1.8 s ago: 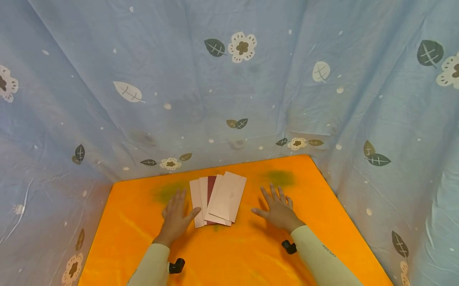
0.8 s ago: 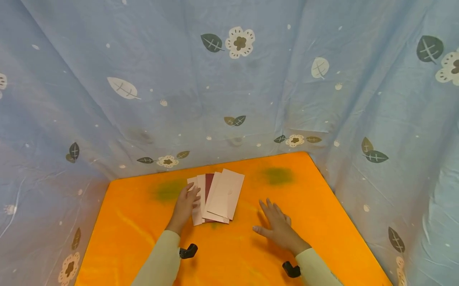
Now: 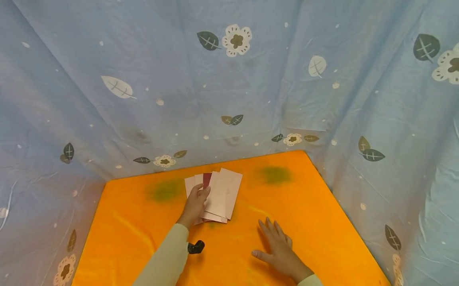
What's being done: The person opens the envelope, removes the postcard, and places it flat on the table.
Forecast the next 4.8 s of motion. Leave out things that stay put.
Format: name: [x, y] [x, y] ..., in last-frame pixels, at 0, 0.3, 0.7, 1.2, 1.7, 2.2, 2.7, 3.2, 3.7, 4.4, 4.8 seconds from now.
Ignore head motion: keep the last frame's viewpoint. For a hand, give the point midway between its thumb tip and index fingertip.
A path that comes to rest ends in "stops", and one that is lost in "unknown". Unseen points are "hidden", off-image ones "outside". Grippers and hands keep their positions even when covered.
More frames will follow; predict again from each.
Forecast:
pale pink envelope: [224, 194] [224, 194] [224, 194] [224, 193] [227, 193] [230, 194] [234, 195] [235, 196] [232, 200] [228, 215] [230, 232]
left hand: [207, 186] [208, 184] [210, 185] [210, 186] [214, 189] [218, 190] [225, 194] [224, 195] [220, 201] [216, 216] [219, 231]

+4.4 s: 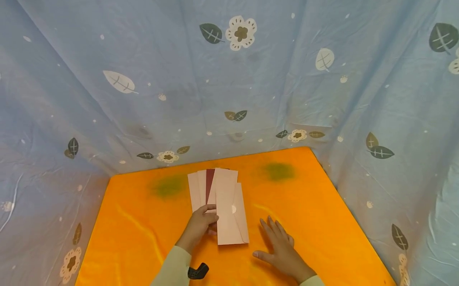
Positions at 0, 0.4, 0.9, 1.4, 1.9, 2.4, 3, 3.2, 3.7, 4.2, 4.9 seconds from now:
pale pink envelope: [231, 212] [233, 229] [235, 242] stops
left hand: [219, 213] [222, 228] [225, 244] [223, 245] [227, 231] [233, 249] unknown

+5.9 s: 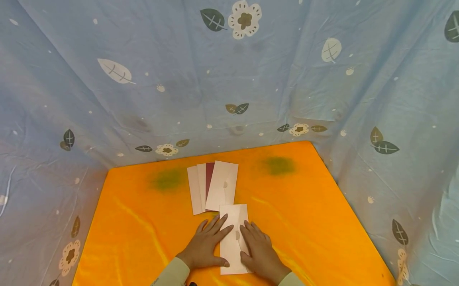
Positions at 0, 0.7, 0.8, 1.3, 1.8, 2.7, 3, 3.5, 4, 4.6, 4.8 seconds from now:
right hand: [242, 241] [243, 241] [243, 241] [243, 243] [246, 243] [256, 239] stops

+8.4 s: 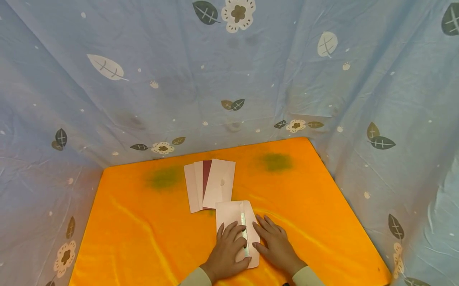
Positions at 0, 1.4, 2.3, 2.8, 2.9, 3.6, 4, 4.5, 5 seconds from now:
right hand: [255, 236] [256, 219] [256, 215] [249, 218] [248, 218] [243, 219] [243, 219] [245, 218] [250, 216]

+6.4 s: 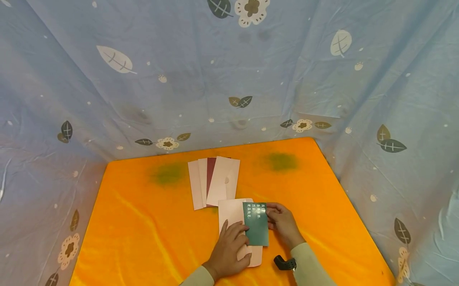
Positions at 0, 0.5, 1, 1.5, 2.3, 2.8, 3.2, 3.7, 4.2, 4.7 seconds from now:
green postcard with white text: [255, 224] [263, 216] [269, 206] [276, 201] [284, 197] stops
right hand: [267, 210] [277, 202] [285, 192] [291, 188] [298, 183] [300, 185] [301, 185] [303, 185] [302, 185] [288, 188]

